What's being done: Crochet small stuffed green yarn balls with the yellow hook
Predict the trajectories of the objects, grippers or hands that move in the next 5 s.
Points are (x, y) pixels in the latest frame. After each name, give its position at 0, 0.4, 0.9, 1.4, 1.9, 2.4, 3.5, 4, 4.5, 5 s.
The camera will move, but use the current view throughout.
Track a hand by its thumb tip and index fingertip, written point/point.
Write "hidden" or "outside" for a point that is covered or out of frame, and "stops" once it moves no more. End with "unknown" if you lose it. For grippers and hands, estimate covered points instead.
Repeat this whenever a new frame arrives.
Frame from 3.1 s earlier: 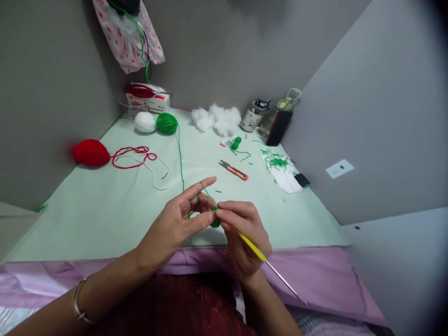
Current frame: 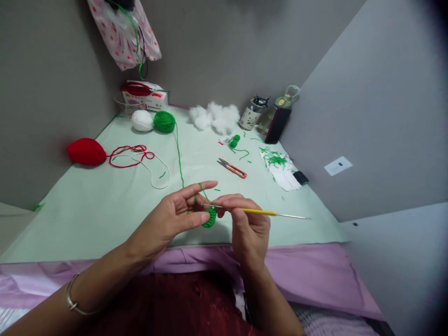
yellow crochet hook: (258, 212) (266, 207) (264, 222) (261, 239) (257, 214) (264, 225) (255, 203) (259, 197) (268, 208) (255, 263)
small green crochet piece: (209, 217) (208, 217) (205, 208) (205, 211) (210, 209) (204, 209) (209, 215) (208, 219) (207, 217) (208, 212)
left hand: (215, 212)/(218, 182) (212, 210)/(213, 176) (208, 206)/(207, 175) (213, 208)/(215, 181) (216, 210)/(218, 182) (213, 203)/(217, 182) (214, 216)/(223, 195) (211, 212)/(220, 194) (210, 214)/(220, 195) (211, 209)/(217, 190)
right hand: (234, 207)/(224, 206) (244, 205)/(231, 207) unknown

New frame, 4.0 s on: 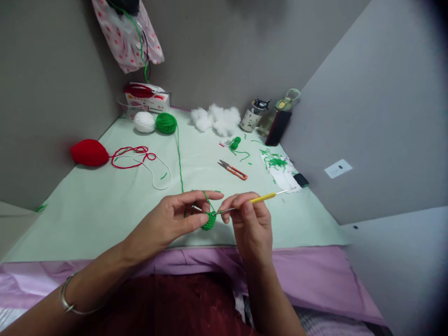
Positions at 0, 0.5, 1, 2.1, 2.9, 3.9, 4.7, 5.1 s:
yellow crochet hook: (259, 199) (268, 210) (256, 265) (259, 240) (251, 221) (256, 213) (274, 123) (212, 178)
small green crochet piece: (209, 220) (208, 219) (209, 213) (211, 215) (213, 221) (217, 216) (205, 149) (209, 156)
left hand: (212, 213)/(221, 196) (211, 216)/(221, 196) (212, 210)/(217, 191) (216, 211)/(219, 188) (215, 219)/(225, 195) (226, 216)/(213, 206) (213, 137)/(215, 141) (211, 151)/(212, 152)
right hand: (245, 200)/(235, 208) (242, 210)/(230, 214) (225, 231)/(211, 226) (228, 221)/(220, 216) (227, 213)/(219, 214) (232, 203)/(225, 204) (267, 132)/(255, 134) (212, 157)/(209, 150)

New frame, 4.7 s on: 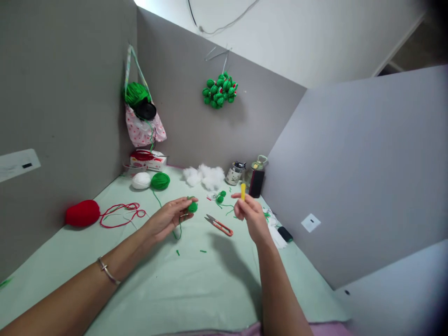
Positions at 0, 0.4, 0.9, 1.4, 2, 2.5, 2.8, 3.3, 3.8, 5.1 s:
yellow crochet hook: (243, 191) (197, 238) stops
small green crochet piece: (193, 207) (196, 213) (216, 205) (196, 217) (193, 215) (191, 215) (186, 215) (188, 212) (186, 215) (186, 215)
large clump of white stuffing: (204, 176) (204, 176) (204, 176) (204, 176) (204, 176) (204, 176) (204, 176) (204, 176) (205, 176) (220, 177)
left hand: (197, 202)/(199, 204) (195, 213)/(197, 213) (186, 220)/(197, 212) (196, 218)/(193, 217) (190, 215)/(188, 213) (193, 215)/(192, 215) (191, 215)/(186, 211) (185, 207)/(185, 201) unknown
right hand: (238, 198)/(231, 198) (196, 218)/(194, 210) (214, 209)/(211, 201) (199, 217)/(189, 213) (190, 217)/(182, 221) (190, 218)/(186, 230) (190, 221)/(191, 231) (202, 191)/(205, 185) (188, 175)/(190, 172) (208, 211)/(196, 210)

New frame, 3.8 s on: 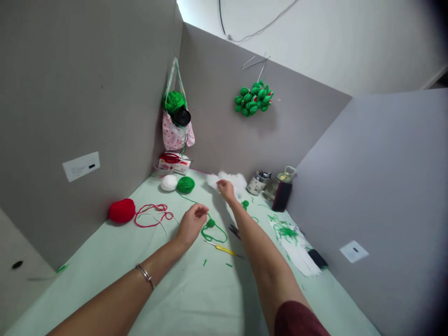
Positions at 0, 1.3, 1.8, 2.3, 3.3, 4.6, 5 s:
small green crochet piece: (211, 223) (211, 223) (211, 223) (212, 224) (216, 225) (219, 215) (216, 220)
large clump of white stuffing: (228, 183) (251, 188) (223, 155) (209, 172) stops
small tuft of white stuffing: hidden (230, 217) (263, 217) (234, 241) (202, 241) (199, 221) (219, 232)
right hand: (213, 181)/(215, 178) (241, 224)/(229, 222) (260, 220)/(253, 215) (234, 236)/(226, 220) (223, 227)/(220, 220) (225, 222)/(218, 232) (224, 221)/(221, 227)

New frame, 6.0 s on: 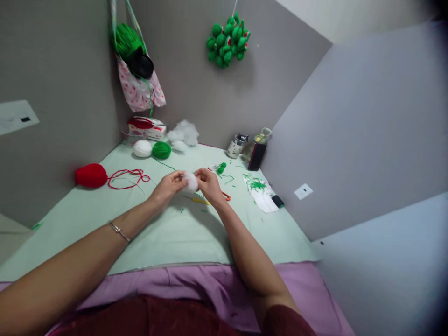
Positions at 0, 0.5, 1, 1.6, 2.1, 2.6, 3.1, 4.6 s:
small tuft of white stuffing: (190, 182) (190, 185) (187, 187) (189, 184) (187, 186) (185, 188) (185, 189) (183, 192)

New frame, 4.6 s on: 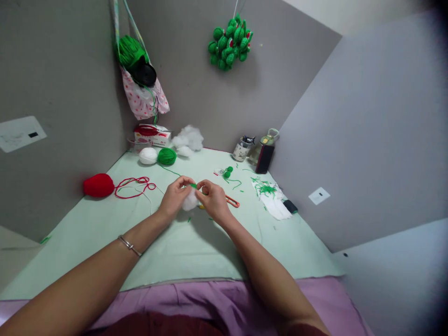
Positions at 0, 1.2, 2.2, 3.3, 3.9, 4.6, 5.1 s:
left hand: (196, 183)/(195, 183) (203, 192)/(197, 185) (196, 184)/(195, 180) (192, 180)/(190, 179) (199, 186)/(195, 187) stops
right hand: (197, 193)/(198, 192) (204, 189)/(204, 191) (199, 193)/(196, 193) (202, 191)/(198, 188) (204, 189)/(205, 193) (198, 193)/(200, 195) (198, 195)/(198, 201)

